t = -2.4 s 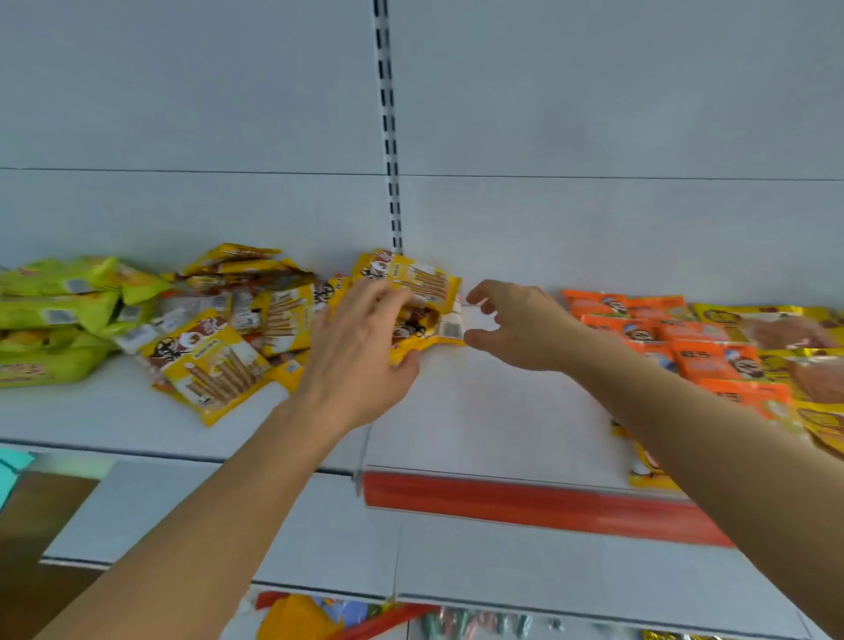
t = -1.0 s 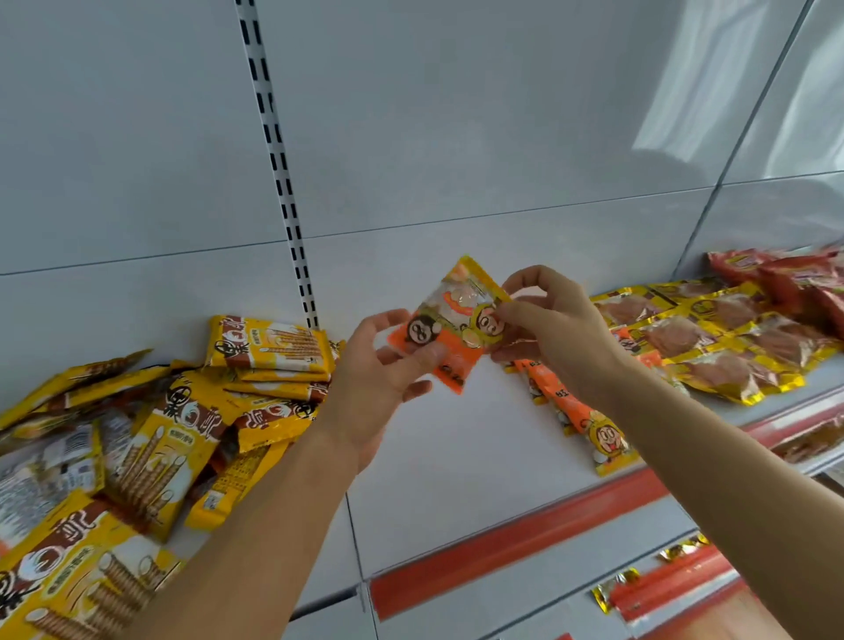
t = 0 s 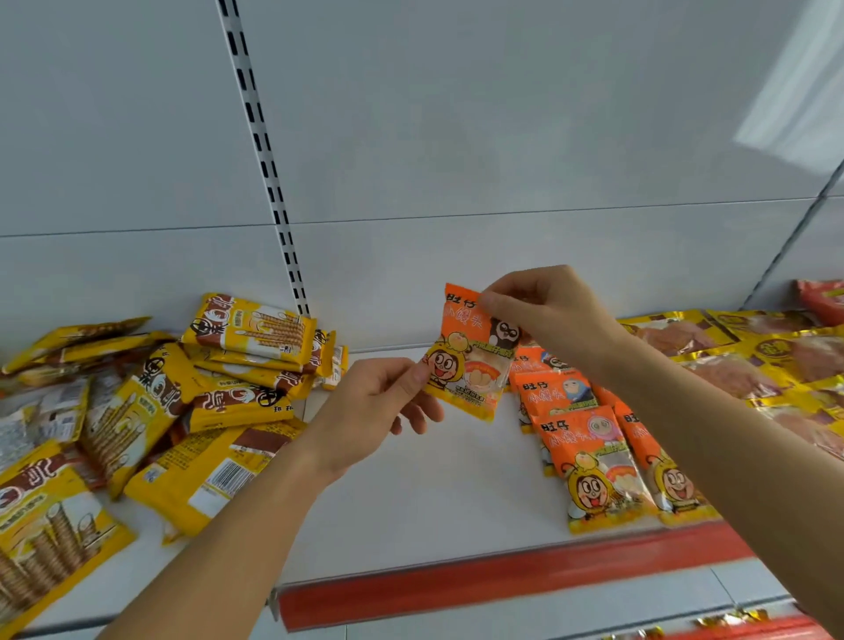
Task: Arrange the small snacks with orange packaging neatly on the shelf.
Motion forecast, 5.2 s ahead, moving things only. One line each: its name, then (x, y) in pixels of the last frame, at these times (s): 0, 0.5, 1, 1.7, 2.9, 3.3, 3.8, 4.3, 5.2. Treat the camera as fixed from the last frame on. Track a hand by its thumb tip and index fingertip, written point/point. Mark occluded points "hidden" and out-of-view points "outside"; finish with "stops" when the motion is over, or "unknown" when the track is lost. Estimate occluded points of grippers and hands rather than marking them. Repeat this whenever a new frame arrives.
small orange snack packet: (471, 351) (458, 343) (454, 355) stops
small orange snack packet: hidden hidden hidden (7, 444) outside outside outside (208, 401) (436, 409)
yellow biscuit stick packet: (46, 534) (46, 534) (46, 534) (46, 534) (67, 513) (48, 494) (56, 478) stops
left hand: (426, 366)/(437, 397) (414, 365)/(429, 396) (430, 379)/(423, 388) (417, 388)/(402, 365) outside outside outside (142, 415)/(159, 400) (373, 433)/(381, 431)
right hand: (484, 297)/(479, 309) (488, 301)/(480, 302) (473, 305)/(459, 308) (427, 313)/(428, 302) (1, 513)/(34, 444) outside/(26, 426) (24, 383)/(21, 396) (224, 417)/(254, 405) (484, 381)/(482, 379)

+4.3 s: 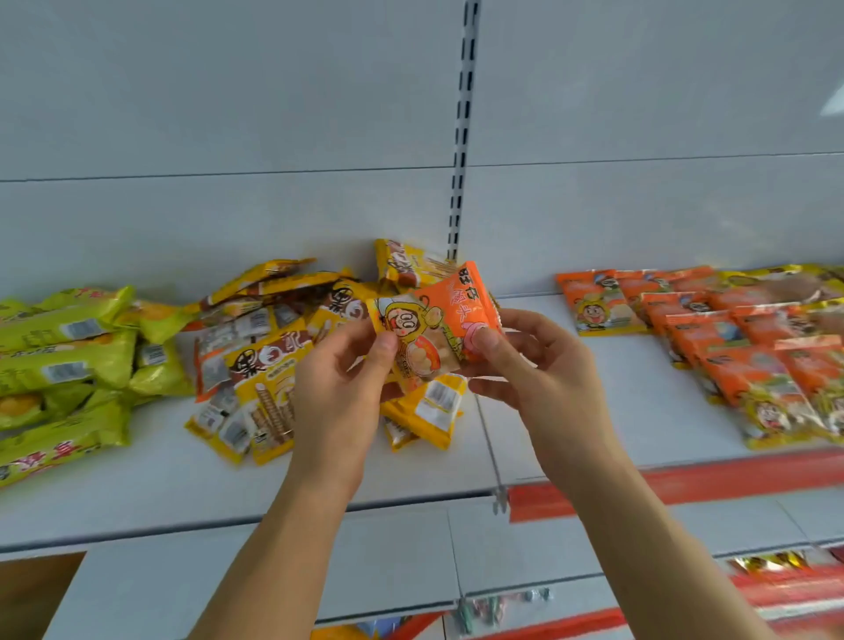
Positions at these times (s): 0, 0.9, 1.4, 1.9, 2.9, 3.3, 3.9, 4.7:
small orange snack packet: (435, 323) (624, 341) (627, 327) (633, 335) (612, 317) stops
small orange snack packet: (227, 350) (227, 350) (227, 350) (227, 350) (227, 350) (223, 339) (281, 302) (521, 336)
yellow biscuit stick packet: (273, 393) (273, 393) (273, 393) (273, 393) (294, 384) (234, 403) (248, 407) (231, 407)
yellow biscuit stick packet: (336, 314) (336, 314) (336, 314) (336, 314) (333, 346) (340, 344) stops
left hand: (393, 331)/(401, 320) (569, 358)/(576, 357) (604, 356)/(605, 364) (619, 355)/(607, 358) (334, 380)/(298, 334) (228, 414)/(208, 377) (249, 399)/(252, 358) (499, 338)/(500, 314)
right hand: (483, 330)/(485, 325) (667, 314)/(665, 312) (628, 286)/(628, 284) (632, 291)/(629, 290) (345, 335)/(338, 331) (245, 323)/(263, 316) (304, 291)/(306, 278) (564, 271)/(554, 273)

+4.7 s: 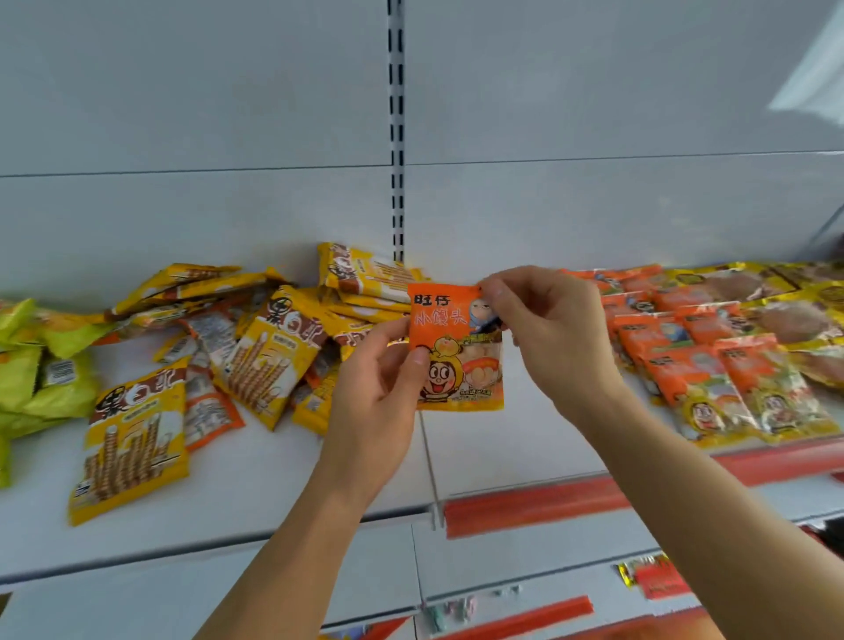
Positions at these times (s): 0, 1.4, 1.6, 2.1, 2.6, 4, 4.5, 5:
small orange snack packet: (455, 346) (599, 368) (597, 357) stops
small orange snack packet: (208, 412) (208, 412) (208, 412) (208, 412) (185, 410) (319, 361) (469, 350) (595, 374)
yellow biscuit stick packet: (135, 438) (135, 438) (135, 438) (135, 438) (132, 422) (116, 432) stops
left hand: (431, 349)/(433, 323) (582, 388)/(560, 387) (517, 380)/(495, 371) (213, 422)/(188, 400) (171, 449)/(146, 410) (272, 315)/(299, 318) (401, 329)/(418, 324) (544, 408)/(547, 416)
right hand: (498, 276)/(488, 279) (598, 307)/(598, 298) (565, 304)/(560, 289) (292, 372)/(286, 363) (212, 378)/(192, 377) (369, 306)/(371, 319) (531, 343)/(531, 358) (614, 323)/(632, 345)

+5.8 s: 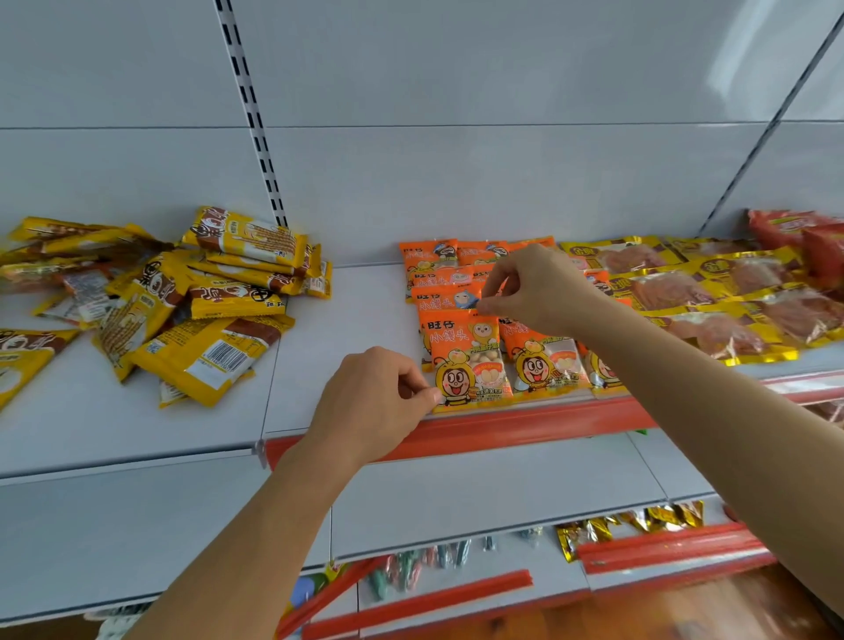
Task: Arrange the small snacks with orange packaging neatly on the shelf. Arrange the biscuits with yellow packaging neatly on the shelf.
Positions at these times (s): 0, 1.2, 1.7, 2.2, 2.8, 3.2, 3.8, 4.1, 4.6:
small orange snack packet: hidden (195, 294) (216, 296) (242, 289) (278, 289) (325, 285) (359, 250) (366, 261) (370, 268)
yellow biscuit stick packet: (141, 311) (49, 305) (73, 325) stops
yellow biscuit stick packet: (245, 236) (199, 239) (234, 248) (195, 248) (247, 254) stops
yellow biscuit stick packet: (244, 263) (161, 253) (192, 265) (199, 263) (207, 261) stops
yellow biscuit stick packet: (244, 278) (162, 267) (191, 278) (190, 272) (189, 266) stops
left hand: (438, 382)/(426, 394) (114, 389)/(114, 311) (158, 358)/(160, 289) (223, 313)/(225, 256) (275, 246)/(269, 235) (314, 221)/(309, 226) (336, 286)/(331, 271) (344, 286)/(341, 279) (353, 285)/(346, 285)
right hand: (473, 299)/(486, 301) (232, 273)/(213, 236) (252, 318)/(249, 255) (304, 269)/(295, 235) (342, 266)/(354, 259) (333, 254)/(326, 225) (386, 211)/(382, 206) (390, 226)/(388, 226) (389, 227)/(396, 222)

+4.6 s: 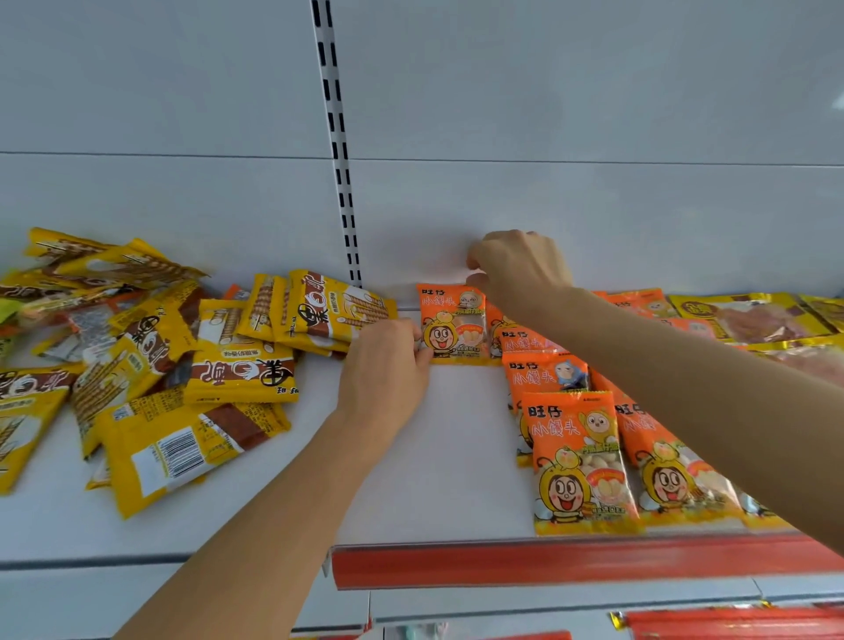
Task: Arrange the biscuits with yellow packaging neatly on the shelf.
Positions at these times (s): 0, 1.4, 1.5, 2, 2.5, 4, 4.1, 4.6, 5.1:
small orange snack packet: (95, 326) (33, 311) (27, 299) (144, 277) (281, 347) (462, 366) (464, 365) (453, 364) (453, 364)
yellow biscuit stick packet: (125, 369) (108, 389) stops
left hand: (430, 339)/(421, 337) outside/(21, 281) outside (54, 272)/(93, 264) (232, 294)/(248, 302) (448, 388)/(432, 381) (450, 386)/(434, 380) (283, 363)/(293, 344) (45, 391)/(50, 360)
right hand: (472, 270)/(478, 263) (69, 347)/(105, 305) outside/(59, 271) (129, 292)/(130, 275) (277, 376)/(312, 334) (483, 309)/(479, 314) (489, 312)/(481, 316) (359, 296)/(348, 288) (85, 343)/(80, 335)

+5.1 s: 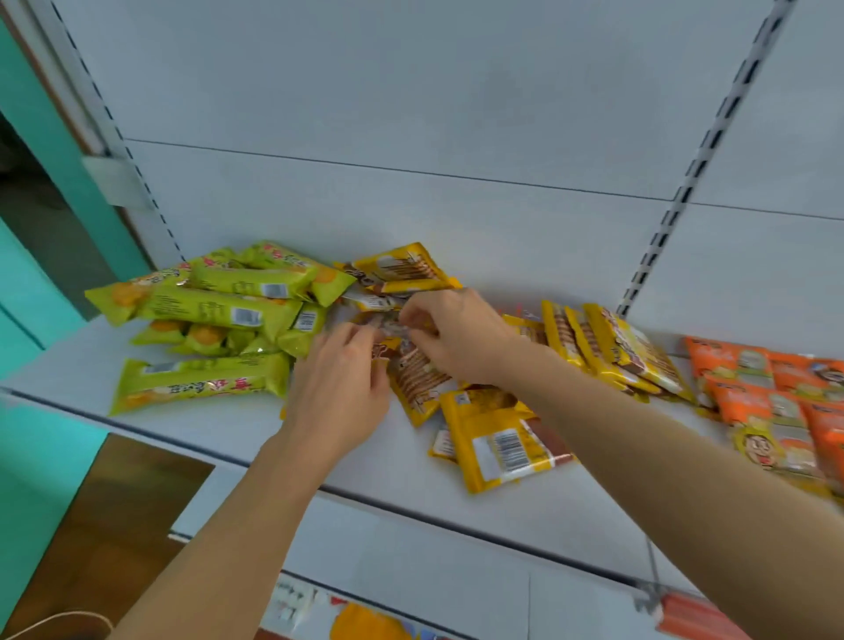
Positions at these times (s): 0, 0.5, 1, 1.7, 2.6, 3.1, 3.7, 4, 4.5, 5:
small orange snack packet: (385, 323) (371, 321) (371, 290) (515, 334) (708, 411) (784, 464) (787, 481) stops
small orange snack packet: hidden hidden hidden hidden hidden (511, 346) (511, 346) (511, 346) (478, 360) (482, 309)
yellow biscuit stick packet: (425, 380) (425, 380) (425, 380) (425, 380) (425, 380) (425, 380) (425, 380) (425, 380) (376, 367) (356, 357)
yellow biscuit stick packet: (544, 368) (544, 368) (544, 368) (544, 368) (544, 368) (544, 368) (544, 368) (544, 368) (568, 341) (515, 368)
left hand: (379, 363)/(378, 338) (362, 380)/(361, 367) (350, 319)/(343, 284) (466, 310)/(483, 311) (646, 377)/(658, 392) (734, 487)/(738, 488) (753, 491)/(725, 483) (615, 419)/(606, 398) (469, 402)/(455, 373) (441, 329)/(459, 341)
right hand: (415, 331)/(406, 323) (379, 333)/(389, 320) (413, 272)/(408, 280) (542, 385)/(549, 372) (820, 431)/(802, 417) outside/(840, 412) (827, 407)/(812, 401) (707, 384)/(692, 364) (486, 359)/(482, 336) (512, 295)/(513, 284)

